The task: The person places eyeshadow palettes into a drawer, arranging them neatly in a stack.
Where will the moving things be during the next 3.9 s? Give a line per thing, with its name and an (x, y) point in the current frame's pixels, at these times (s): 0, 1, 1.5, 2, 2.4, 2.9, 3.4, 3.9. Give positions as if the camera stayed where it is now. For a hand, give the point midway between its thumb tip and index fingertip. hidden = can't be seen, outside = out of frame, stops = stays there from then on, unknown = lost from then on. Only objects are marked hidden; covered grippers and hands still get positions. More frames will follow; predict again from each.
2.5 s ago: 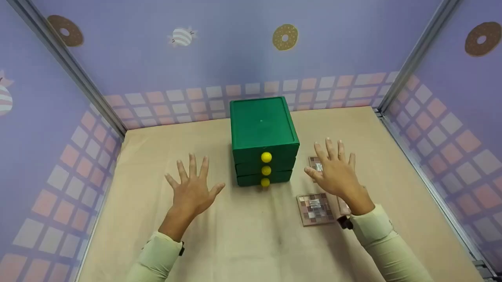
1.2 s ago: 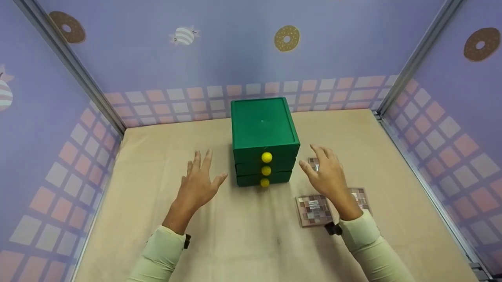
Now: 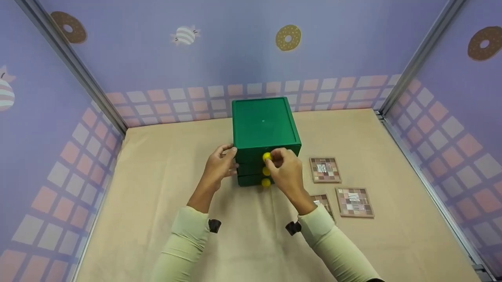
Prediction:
green drawer with yellow knob: (267, 154) (266, 155) (268, 158) (269, 164) (272, 171) (273, 177) stops
right hand: (266, 154) (264, 155) (265, 162) (267, 172) (270, 185) (273, 199) (278, 201) (317, 178)

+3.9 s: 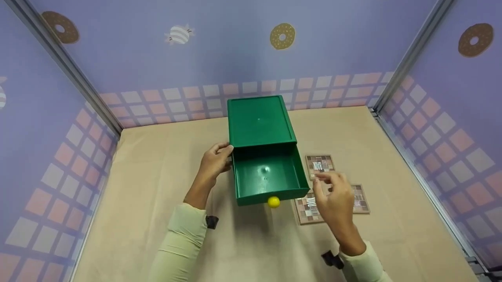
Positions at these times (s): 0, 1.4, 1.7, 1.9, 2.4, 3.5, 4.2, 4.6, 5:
square eyeshadow palette: (312, 207) (312, 207) (313, 206) (313, 206) (318, 182) (278, 156) (272, 171) (271, 170) (272, 175)
right hand: (313, 175) (304, 208) (305, 208) (306, 207) (314, 183) (281, 165) (275, 174) (275, 174) (279, 162)

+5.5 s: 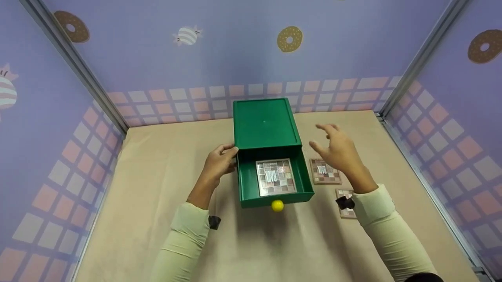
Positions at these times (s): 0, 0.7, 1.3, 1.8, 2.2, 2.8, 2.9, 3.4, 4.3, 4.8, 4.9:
square eyeshadow palette: (325, 172) (325, 172) (325, 172) (324, 170) (325, 171) (325, 170) (325, 170) (323, 158) (323, 133) (301, 138) (296, 141)
right hand: (309, 132) (323, 145) (320, 162) (316, 172) (317, 172) (319, 173) (319, 172) (317, 161) (316, 140) (301, 146) (299, 149)

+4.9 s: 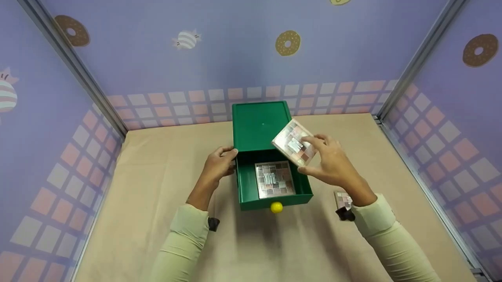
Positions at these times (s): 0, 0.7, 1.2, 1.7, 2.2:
square eyeshadow palette: (295, 143) (281, 172) (277, 176) stops
right hand: (298, 151) (287, 173) (283, 178) (285, 170) (313, 156)

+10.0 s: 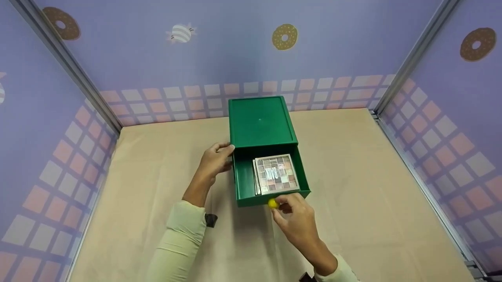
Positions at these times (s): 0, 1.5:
green drawer with yellow knob: (271, 178) (265, 156)
right hand: (272, 203) (263, 159)

